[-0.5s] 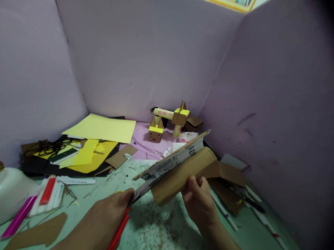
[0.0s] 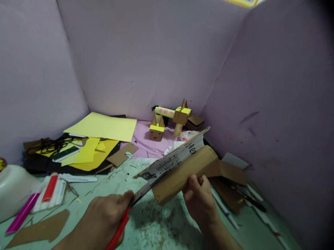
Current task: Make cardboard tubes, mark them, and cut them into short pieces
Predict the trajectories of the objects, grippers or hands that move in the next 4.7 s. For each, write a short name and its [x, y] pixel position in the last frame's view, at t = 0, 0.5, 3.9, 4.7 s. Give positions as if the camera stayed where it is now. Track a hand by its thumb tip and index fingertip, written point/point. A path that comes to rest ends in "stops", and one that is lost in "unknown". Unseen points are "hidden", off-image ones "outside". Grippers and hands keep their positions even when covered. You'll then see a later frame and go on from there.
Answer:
brown cardboard tube: [185, 175] [181, 179] [207, 160] [147, 170]
white printed cardboard piece: [172, 159] [168, 164] [191, 146] [159, 190]
red and yellow scissors: [128, 208] [129, 206] hidden [110, 172]
left hand: [118, 215]/[134, 200] [122, 202]/[133, 205] unknown
right hand: [192, 174]/[185, 161] [188, 179]/[181, 169] [209, 159]/[205, 155] [199, 155]/[180, 153]

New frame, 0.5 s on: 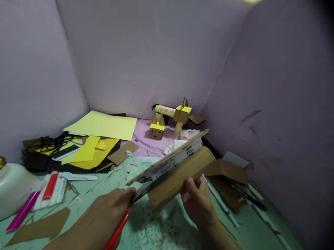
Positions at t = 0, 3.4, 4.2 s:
brown cardboard tube: [182, 178] [208, 159] [148, 168]
white printed cardboard piece: [169, 162] [192, 144] [160, 189]
red and yellow scissors: [129, 205] hidden [110, 171]
right hand: [189, 178]/[181, 168] [210, 157]/[206, 154] [200, 153]/[180, 151]

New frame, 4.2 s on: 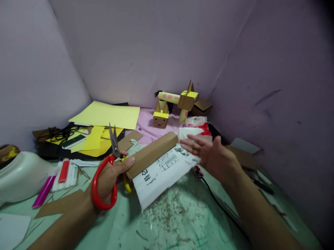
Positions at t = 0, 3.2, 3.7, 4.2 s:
brown cardboard tube: [152, 154] [154, 135] [150, 135] [152, 137]
white printed cardboard piece: [165, 173] [179, 152] stops
red and yellow scissors: [115, 157] [124, 175] [124, 176] [130, 175]
left hand: [139, 157]/[127, 154] [132, 173]/[129, 174] [131, 171]/[129, 177] [139, 175]/[135, 184]
right hand: [208, 138]/[186, 137] [174, 160]/[163, 149] stops

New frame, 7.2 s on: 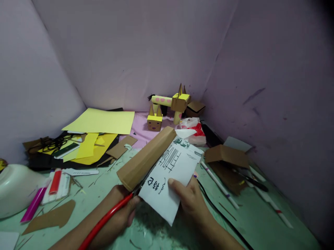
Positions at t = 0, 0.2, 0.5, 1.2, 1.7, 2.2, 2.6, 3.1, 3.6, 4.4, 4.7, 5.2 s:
brown cardboard tube: [147, 158] [145, 158] [139, 162] [139, 162] [139, 164] [164, 156] [160, 184] [145, 183] [144, 187] [140, 169] [143, 169] [143, 187]
white printed cardboard piece: [170, 177] [167, 185] [182, 173] [109, 132] stops
red and yellow scissors: hidden [135, 191] [134, 196] [142, 196] [132, 199] [139, 197] [106, 166] stops
right hand: [168, 177]/[164, 167] [166, 187]/[159, 172] [179, 172]/[175, 160] [129, 133]/[127, 122] [150, 156]/[137, 155] [163, 156]/[160, 160] [162, 182]/[152, 188] [153, 205]/[149, 172] [151, 199]/[149, 178] [165, 173]/[160, 177] [165, 170]/[164, 177] [153, 203]/[153, 182]

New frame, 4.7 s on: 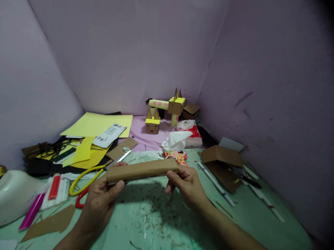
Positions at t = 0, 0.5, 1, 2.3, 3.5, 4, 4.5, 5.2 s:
brown cardboard tube: [142, 171] [143, 187] [138, 178] [143, 172] [149, 181] [148, 164] [146, 163] [148, 167]
left hand: [125, 180]/[123, 164] [146, 206]/[147, 175] [153, 198]/[150, 175] [125, 171]/[119, 175] [143, 177]/[157, 158] [146, 171]/[153, 165] [139, 172]/[148, 170] [141, 164]/[138, 179]
right hand: [164, 170]/[163, 178] [153, 201]/[153, 181] [130, 202]/[131, 165] [167, 178]/[167, 173] [155, 176]/[149, 187] [158, 172]/[154, 177] [158, 179]/[160, 178] [153, 169]/[159, 173]

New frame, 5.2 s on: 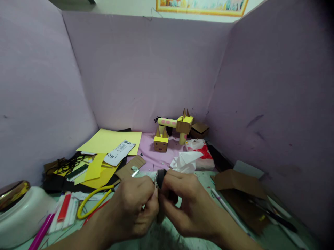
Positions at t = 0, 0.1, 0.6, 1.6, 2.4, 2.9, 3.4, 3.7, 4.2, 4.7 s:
brown cardboard tube: [161, 194] [161, 193] [162, 193] [162, 202] [189, 188] [173, 214] [166, 200] [154, 208] [143, 219] [154, 215]
left hand: [153, 190]/[151, 208] [153, 188]/[151, 209] [151, 190]/[149, 214] [155, 190]/[156, 198] [173, 212]/[176, 177] [160, 230]/[163, 208] [157, 214]/[151, 181] [150, 216]/[142, 191] [154, 236]/[143, 198] [156, 227]/[151, 188]
right hand: [165, 198]/[173, 204] [165, 197]/[174, 201] [168, 196]/[177, 200] [172, 205]/[182, 210] [208, 184]/[208, 189] [186, 210]/[187, 216] [190, 199]/[193, 205] [178, 209]/[174, 216] outside/[156, 195] [151, 230]/[146, 198]

